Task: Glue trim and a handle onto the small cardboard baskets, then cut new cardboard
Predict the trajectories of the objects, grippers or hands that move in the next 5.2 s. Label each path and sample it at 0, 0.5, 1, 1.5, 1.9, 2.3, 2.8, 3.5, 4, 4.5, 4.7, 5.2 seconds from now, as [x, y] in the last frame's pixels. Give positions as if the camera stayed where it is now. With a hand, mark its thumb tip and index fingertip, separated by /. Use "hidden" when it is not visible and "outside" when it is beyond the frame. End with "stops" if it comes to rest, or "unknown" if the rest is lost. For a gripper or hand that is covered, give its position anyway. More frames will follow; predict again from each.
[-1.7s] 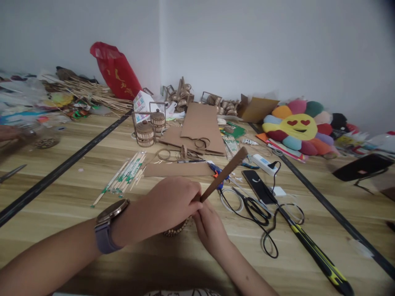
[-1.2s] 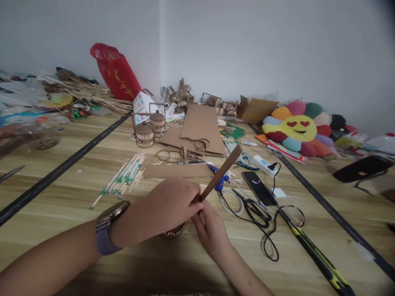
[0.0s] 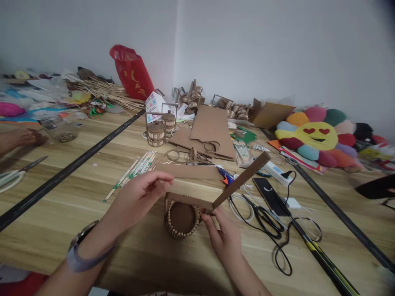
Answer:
long cardboard strip: [235, 187] [241, 192] [240, 192] [241, 193] [240, 194] [239, 194] [236, 193] [233, 184] [229, 184] [227, 186] stops
left hand: [170, 181]/[172, 181] [170, 198]/[174, 192] [172, 198]/[174, 186] [207, 212]/[207, 216] [214, 214]/[211, 214] [214, 213]/[213, 215] [172, 181]/[175, 185] [168, 203]/[171, 195] [164, 201]/[167, 191] [212, 198]/[211, 205] [213, 199]/[218, 211] [221, 215]/[214, 217]

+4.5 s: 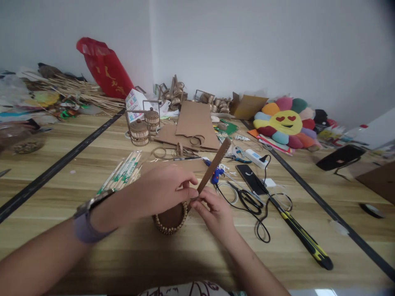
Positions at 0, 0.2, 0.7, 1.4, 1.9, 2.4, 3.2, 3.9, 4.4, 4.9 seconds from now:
long cardboard strip: [209, 173] [208, 173] [205, 174] [206, 175] [204, 175] [202, 171] [192, 176] [199, 175] [193, 179] [192, 179]
left hand: [195, 186]/[196, 192] [197, 187]/[202, 197] [204, 200]/[199, 203] [212, 200]/[199, 204] [204, 201]/[199, 204] [204, 204]/[198, 204] [202, 205]/[196, 207] [198, 204]/[195, 205] [199, 207]/[194, 207] [196, 208]/[194, 207]
right hand: [191, 200]/[191, 204] [190, 200]/[190, 203] [189, 202]/[188, 206] [191, 203]/[189, 206] [190, 202]/[189, 207] [185, 208]/[188, 207] [187, 222]/[178, 206] [181, 231]/[176, 211] [207, 192]/[205, 192] [215, 174]/[217, 177]

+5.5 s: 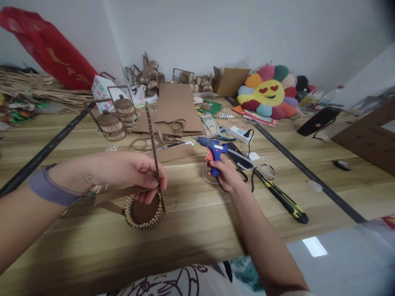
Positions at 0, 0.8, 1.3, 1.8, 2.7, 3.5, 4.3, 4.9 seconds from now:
long cardboard strip: [156, 160] [122, 118] [109, 137] [95, 160] stops
small cardboard basket with handle: [145, 222] [152, 212] [152, 212] [152, 212] [151, 196] [148, 199] [151, 191] [149, 191]
small round cardboard basket: [144, 209] [144, 209] [144, 209] [144, 209] [146, 188] [143, 191] [149, 181] [132, 190]
blue hot glue gun: [214, 150] [215, 177] [211, 176] [208, 173] [193, 179] [189, 178] [183, 189] [183, 192]
left hand: [164, 194]/[160, 193] [138, 125]/[145, 126] unknown
right hand: [208, 161]/[209, 161] [216, 191]/[208, 199] [204, 188]/[204, 199] [201, 186]/[202, 199] [184, 198]/[186, 199] [181, 197]/[182, 199] [185, 196]/[191, 205] [183, 198]/[190, 204]

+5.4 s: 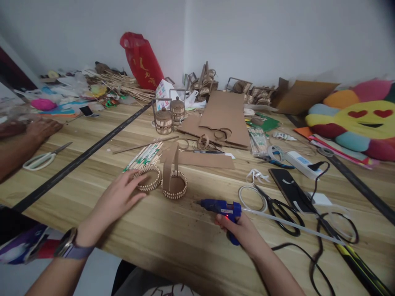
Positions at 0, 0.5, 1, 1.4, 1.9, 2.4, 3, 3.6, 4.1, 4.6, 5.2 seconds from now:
small cardboard basket with handle: [175, 186] [187, 180] stops
blue hot glue gun: [224, 210] [222, 212] [215, 203] [218, 206] stops
left hand: [144, 189]/[148, 180] [179, 187]/[185, 186] [184, 189]/[191, 185] [184, 187]/[189, 187] [182, 188]/[187, 186] [183, 188]/[185, 188] stops
right hand: [214, 213]/[217, 221] [212, 217]/[213, 219] [206, 208]/[204, 203] [208, 208]/[206, 205] [208, 207]/[206, 205] [207, 207]/[205, 207] [207, 208]/[206, 210] [207, 207]/[206, 210] [206, 207]/[206, 211] [207, 208]/[206, 210] [208, 207]/[206, 208]

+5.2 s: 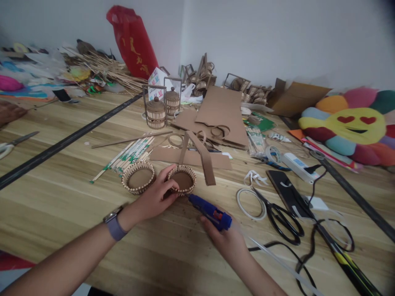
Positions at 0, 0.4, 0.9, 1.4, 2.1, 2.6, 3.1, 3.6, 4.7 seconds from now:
blue hot glue gun: [212, 213] [214, 214] [209, 214] [209, 214] [206, 218] [204, 216] [204, 217] [202, 221] [203, 216]
right hand: [204, 214]/[201, 214] [205, 216]/[204, 219] [202, 216]/[203, 219] [202, 216]/[203, 219] [203, 220]/[204, 227] [200, 219]/[201, 223] [201, 219]/[203, 225] [202, 224]/[202, 227] [200, 219]/[201, 223]

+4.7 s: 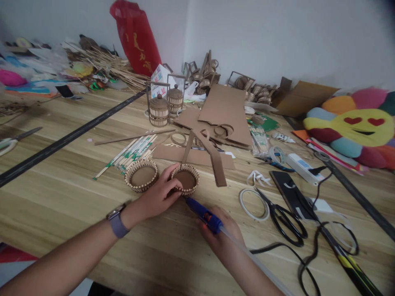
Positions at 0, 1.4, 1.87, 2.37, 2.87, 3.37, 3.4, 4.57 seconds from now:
long cardboard strip: [135, 136] [135, 136] [135, 136] [131, 123] outside [322, 189] [305, 182] [228, 146]
blue hot glue gun: [206, 215] [248, 197] [241, 179] [226, 180] stops
left hand: [178, 190]/[180, 191] [176, 190]/[183, 186] [133, 143]/[139, 142] [124, 138]/[120, 132] [180, 263]/[200, 249] [179, 205]/[191, 184] [180, 205]/[191, 186] [185, 206]/[190, 192]
right hand: [202, 218]/[204, 222] [235, 207]/[232, 203] [232, 196]/[235, 185] [229, 190]/[225, 191] [197, 282]/[190, 253] [232, 204]/[227, 201] [229, 202]/[224, 199] [197, 186]/[192, 189]

